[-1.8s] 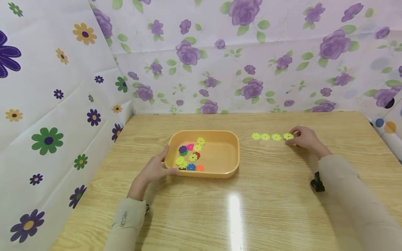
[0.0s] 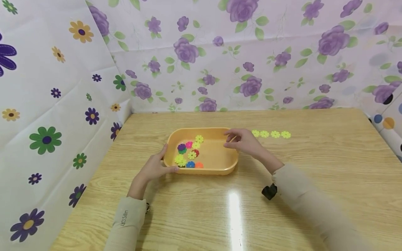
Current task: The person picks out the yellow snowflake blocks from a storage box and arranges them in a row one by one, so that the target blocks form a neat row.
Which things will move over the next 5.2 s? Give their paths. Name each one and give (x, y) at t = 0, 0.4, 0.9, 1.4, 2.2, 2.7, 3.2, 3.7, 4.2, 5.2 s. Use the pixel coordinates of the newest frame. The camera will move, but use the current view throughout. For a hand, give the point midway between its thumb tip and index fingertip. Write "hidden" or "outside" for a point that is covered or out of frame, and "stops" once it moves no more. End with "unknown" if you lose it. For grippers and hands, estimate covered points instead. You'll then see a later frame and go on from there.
yellow snowflake block: (192, 155) (192, 155) (192, 155) (192, 155) (192, 155) (192, 155) (192, 149) (196, 146) (202, 145) (221, 142)
right hand: (220, 140) (204, 145) (189, 152) (188, 154) (190, 155) (192, 151) (191, 146) (195, 142) (201, 140) (219, 138)

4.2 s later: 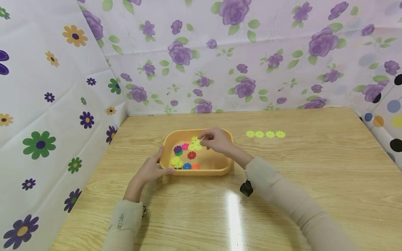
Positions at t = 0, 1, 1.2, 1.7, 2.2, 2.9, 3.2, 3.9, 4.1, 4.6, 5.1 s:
yellow snowflake block: (197, 146) (216, 143) (221, 143) (236, 138) (256, 133) (287, 124) (291, 126) (290, 134) stops
right hand: (197, 141) (214, 138) (219, 137) (235, 133) (255, 128) (286, 121) (290, 123) (290, 130) (292, 128) (279, 125) (256, 126)

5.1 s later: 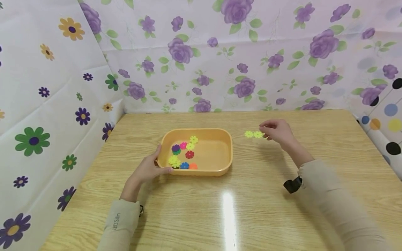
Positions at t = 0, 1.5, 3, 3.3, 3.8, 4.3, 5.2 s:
yellow snowflake block: (173, 160) (173, 160) (173, 160) (176, 164) (176, 160) (183, 157) (184, 162)
right hand: (256, 127) (191, 147) (176, 161) (176, 162) (174, 160) (181, 156) (183, 162)

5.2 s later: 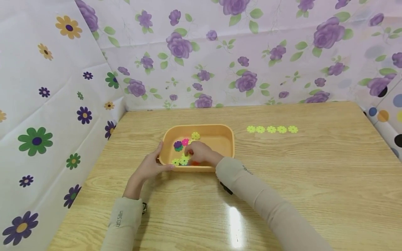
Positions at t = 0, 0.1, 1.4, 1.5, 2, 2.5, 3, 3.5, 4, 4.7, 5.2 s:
yellow snowflake block: (185, 159) (185, 159) (187, 152) (189, 151) (197, 147) (210, 145) (226, 143) (242, 141) (264, 138) (290, 126) (303, 126)
right hand: (185, 159) (185, 159) (189, 150) (190, 149) (197, 144) (211, 142) (226, 139) (241, 137) (262, 134) (289, 124) (300, 124)

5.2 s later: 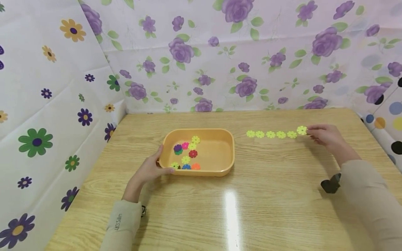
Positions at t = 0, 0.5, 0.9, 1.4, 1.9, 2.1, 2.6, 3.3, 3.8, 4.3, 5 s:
right hand: (299, 129) (300, 131) (304, 131) (287, 129) (263, 129) (254, 130) (231, 133) (203, 143) (190, 152) (186, 156) (184, 158)

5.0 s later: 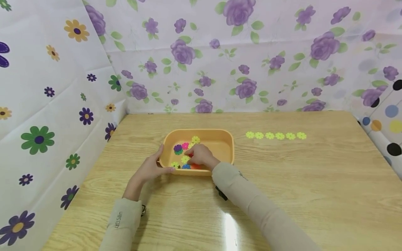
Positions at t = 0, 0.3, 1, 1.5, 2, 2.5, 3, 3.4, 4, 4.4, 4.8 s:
yellow snowflake block: (185, 160) (184, 160) (185, 159) (185, 157) (186, 157) (189, 158) (195, 157) (203, 154) (223, 145) (235, 138) (247, 133)
right hand: (184, 158) (183, 158) (185, 159) (184, 154) (184, 154) (188, 154) (194, 153) (201, 150) (220, 142) (233, 135) (245, 131)

